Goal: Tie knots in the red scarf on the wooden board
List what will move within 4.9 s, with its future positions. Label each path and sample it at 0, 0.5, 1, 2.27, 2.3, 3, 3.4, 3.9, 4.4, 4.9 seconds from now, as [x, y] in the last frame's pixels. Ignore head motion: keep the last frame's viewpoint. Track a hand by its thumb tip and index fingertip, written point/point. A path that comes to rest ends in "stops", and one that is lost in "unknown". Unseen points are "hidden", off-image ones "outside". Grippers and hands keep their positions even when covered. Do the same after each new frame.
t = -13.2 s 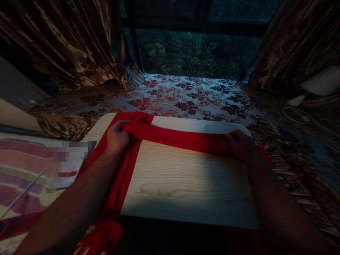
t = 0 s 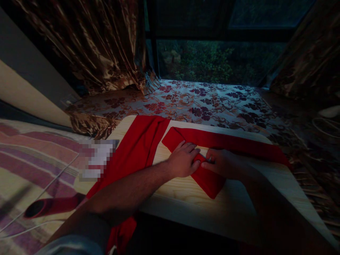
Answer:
red fringed scarf: [199, 139] [203, 140] [205, 142] [205, 144] [206, 144] [201, 143] [198, 143] stops
left hand: [199, 162]/[201, 150] [198, 163]/[201, 151] [200, 169]/[206, 167] [188, 150]/[187, 146] [188, 151]/[188, 146] [182, 134]/[177, 143] [177, 133]/[170, 132] [184, 138]/[181, 123] [189, 146]/[189, 133] unknown
right hand: [203, 164]/[209, 162] [201, 172]/[206, 168] [216, 147]/[212, 135] [225, 175]/[223, 171] [225, 175]/[222, 171] [216, 178]/[211, 168] [214, 175]/[208, 167] [213, 166]/[207, 163] [229, 142]/[229, 145] [267, 145]/[270, 146]

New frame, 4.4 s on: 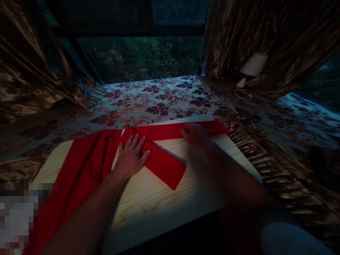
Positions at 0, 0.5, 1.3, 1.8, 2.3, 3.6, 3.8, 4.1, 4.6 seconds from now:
red fringed scarf: [157, 142] [160, 140] [162, 138] [156, 148] [157, 152] [160, 150] [162, 154] [167, 151] [168, 150]
right hand: [182, 131]/[184, 134] [210, 122]/[213, 121] [219, 122]/[220, 120] [170, 153]/[164, 153] [166, 150]/[161, 151] [151, 177]/[141, 175] [166, 137]/[162, 133] [176, 127]/[175, 127] [175, 128]/[173, 128]

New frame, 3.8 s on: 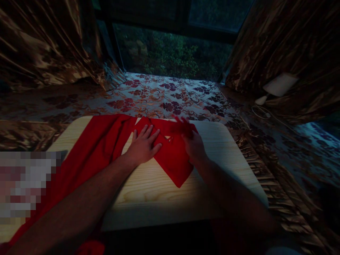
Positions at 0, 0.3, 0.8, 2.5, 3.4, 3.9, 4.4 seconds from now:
red fringed scarf: [171, 150] [177, 148] [177, 148] [171, 152] [167, 154] [167, 155] [162, 155]
left hand: [159, 145]/[159, 131] [167, 179]/[177, 156] [169, 160]/[179, 151] [169, 147]/[168, 147] [169, 147]/[166, 146] [167, 144]/[166, 143] [159, 139]/[155, 134]
right hand: [180, 135]/[176, 130] [190, 128]/[188, 128] [188, 129]/[186, 128] unknown

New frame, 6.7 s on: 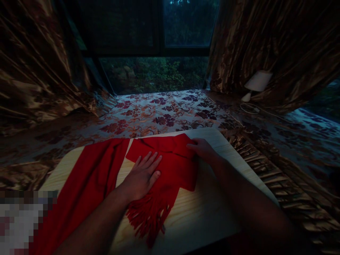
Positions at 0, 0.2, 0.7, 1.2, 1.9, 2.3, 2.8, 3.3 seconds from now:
red fringed scarf: [169, 170] [171, 166] [170, 165] [167, 165] [165, 163] [166, 161] [169, 162] [170, 160]
left hand: [158, 172]/[161, 157] [158, 172]/[162, 160] [157, 171]/[162, 160] [160, 170]/[160, 154] [150, 157]/[145, 144] [142, 153]/[134, 148] [159, 166]/[158, 172] [170, 173]/[168, 173]
right hand: [186, 146]/[185, 146] [191, 140]/[190, 139] [194, 140]/[194, 137] [173, 169]/[171, 149] [174, 165]/[172, 148] [186, 149]/[185, 141] [188, 163]/[192, 158] [179, 164]/[185, 164]

